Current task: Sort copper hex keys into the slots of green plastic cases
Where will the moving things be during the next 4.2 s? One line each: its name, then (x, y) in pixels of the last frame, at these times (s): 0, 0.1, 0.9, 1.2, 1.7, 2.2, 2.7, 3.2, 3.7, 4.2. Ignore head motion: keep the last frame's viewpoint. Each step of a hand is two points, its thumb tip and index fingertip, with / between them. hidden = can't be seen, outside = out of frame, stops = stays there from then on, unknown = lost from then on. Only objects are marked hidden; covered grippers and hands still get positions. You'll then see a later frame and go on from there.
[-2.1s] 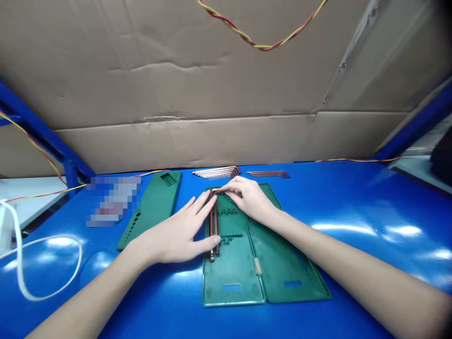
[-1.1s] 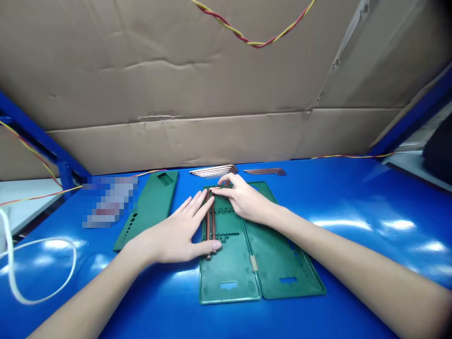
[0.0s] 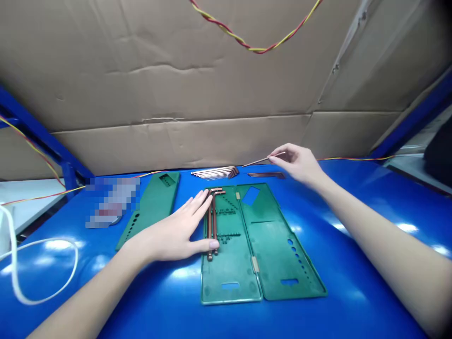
long copper hex key: (263, 160) (257, 162) (219, 219) stops
medium copper hex key: hidden hidden hidden hidden hidden hidden hidden (266, 174) (266, 173) (241, 195)
right hand: (270, 160)/(271, 158) (265, 160)/(266, 155) (219, 205)/(217, 192) (228, 194)/(219, 195) (228, 195)/(217, 196) (233, 196)/(215, 194) (232, 200)/(215, 201) (274, 172)/(270, 171) (271, 172)/(272, 171) (251, 185)/(249, 180)

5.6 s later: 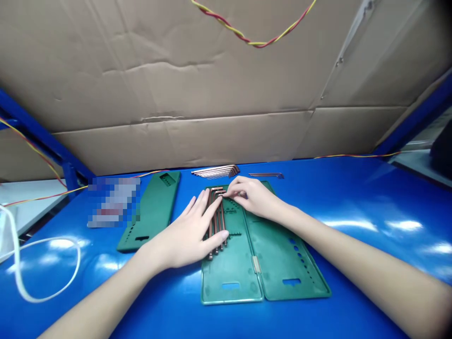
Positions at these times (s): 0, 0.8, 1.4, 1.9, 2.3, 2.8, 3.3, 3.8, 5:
slim copper hex key: (266, 174) (266, 174) (267, 174) (261, 167) (239, 201) (227, 217) stops
left hand: (229, 235)/(222, 196) (230, 233)/(222, 198) (225, 236)/(219, 197) (223, 231)/(217, 195) (224, 224)/(217, 191) (233, 233)/(220, 192) (233, 233)/(220, 192) (234, 231)/(222, 200) (231, 227)/(227, 204)
right hand: (231, 194)/(225, 198) (232, 197)/(221, 200) (275, 174)/(272, 174) (269, 166)/(270, 166) (244, 189)/(241, 183) (227, 209)/(223, 198) (232, 197)/(226, 199) (237, 197)/(225, 203) (271, 173)/(267, 172)

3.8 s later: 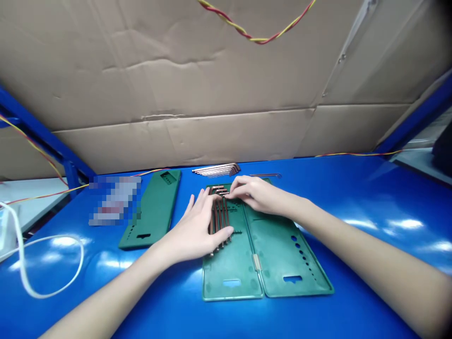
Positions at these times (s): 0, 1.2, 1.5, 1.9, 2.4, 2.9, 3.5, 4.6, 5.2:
thin copper hex key: (266, 174) (266, 174) (265, 175) (262, 167) (241, 199) (231, 215) stops
left hand: (235, 228)/(223, 198) (231, 225)/(227, 202) (232, 226)/(227, 202) (231, 226)/(227, 201) (223, 214)/(219, 190) (234, 229)/(222, 191) stops
right hand: (237, 195)/(226, 201) (272, 171)/(267, 170) (273, 174)/(271, 175) (271, 167)/(272, 168) (246, 188)/(243, 186) (231, 206)/(227, 197) (235, 196)/(227, 199) (237, 200)/(228, 205) (241, 198)/(227, 203)

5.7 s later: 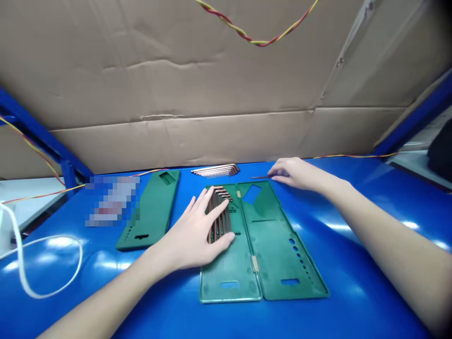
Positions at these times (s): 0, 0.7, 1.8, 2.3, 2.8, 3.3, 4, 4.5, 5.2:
small thin copper hex key: (263, 176) (256, 168) (233, 219) (232, 219) (233, 219) (233, 219) (234, 219) (230, 223) (230, 223)
right hand: (274, 177)/(269, 176) (267, 166)/(265, 165) (231, 207)/(226, 202) (235, 198)/(232, 200) (238, 202)/(231, 204) (240, 205)/(229, 208) (241, 207)/(232, 211) (272, 173)/(267, 172) (278, 177)/(278, 181)

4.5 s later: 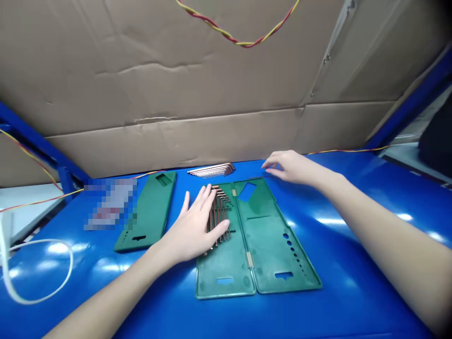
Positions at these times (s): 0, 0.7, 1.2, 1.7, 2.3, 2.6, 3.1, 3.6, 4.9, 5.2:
very thin copper hex key: hidden (259, 177) (256, 166) (239, 186) (224, 218) stops
right hand: (266, 170)/(262, 170) (273, 175)/(272, 178) (269, 163)/(262, 165) (249, 173)/(243, 178) (227, 205)/(222, 210) (225, 205)/(220, 205) (230, 204)/(224, 207) (230, 204)/(224, 204) (232, 207)/(223, 212) (253, 173)/(248, 173)

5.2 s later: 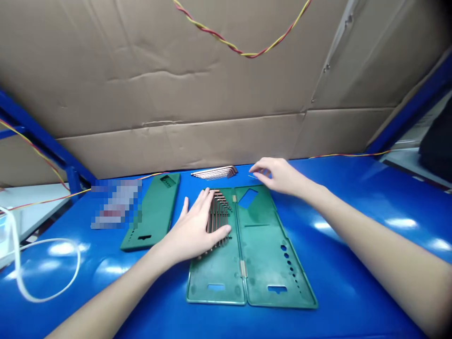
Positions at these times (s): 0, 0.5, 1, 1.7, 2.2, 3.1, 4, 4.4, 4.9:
tiny copper hex key: (256, 178) (255, 181) (252, 177) (230, 219) stops
left hand: (230, 226)/(216, 190) (228, 224)/(213, 189) (223, 218)/(211, 189) (230, 230)/(213, 191) (229, 231)/(213, 191) (229, 225)/(214, 190) stops
right hand: (256, 176)/(251, 176) (265, 178)/(266, 182) (255, 172)/(249, 173) (234, 210)/(229, 219) (231, 206)/(228, 207) (232, 207)/(227, 213) (240, 211)/(231, 213) (240, 212)/(234, 215) (239, 211)/(228, 211)

